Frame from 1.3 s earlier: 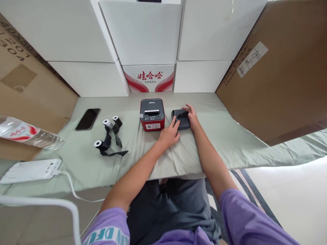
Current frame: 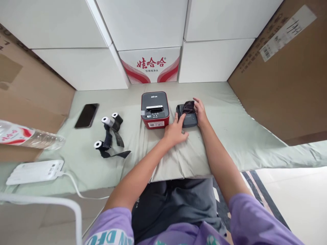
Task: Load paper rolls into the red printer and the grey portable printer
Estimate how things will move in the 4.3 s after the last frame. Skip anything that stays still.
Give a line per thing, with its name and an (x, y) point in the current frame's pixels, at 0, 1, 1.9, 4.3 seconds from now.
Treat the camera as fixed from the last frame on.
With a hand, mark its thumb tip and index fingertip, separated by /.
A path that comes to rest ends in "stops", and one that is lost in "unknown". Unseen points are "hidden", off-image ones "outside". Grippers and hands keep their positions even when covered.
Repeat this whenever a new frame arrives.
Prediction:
small black paper roll: hidden hidden (188, 109) (125, 121)
right hand: (193, 101)/(193, 98) (192, 109)/(192, 100) (191, 102)/(190, 98) (127, 119)/(124, 118)

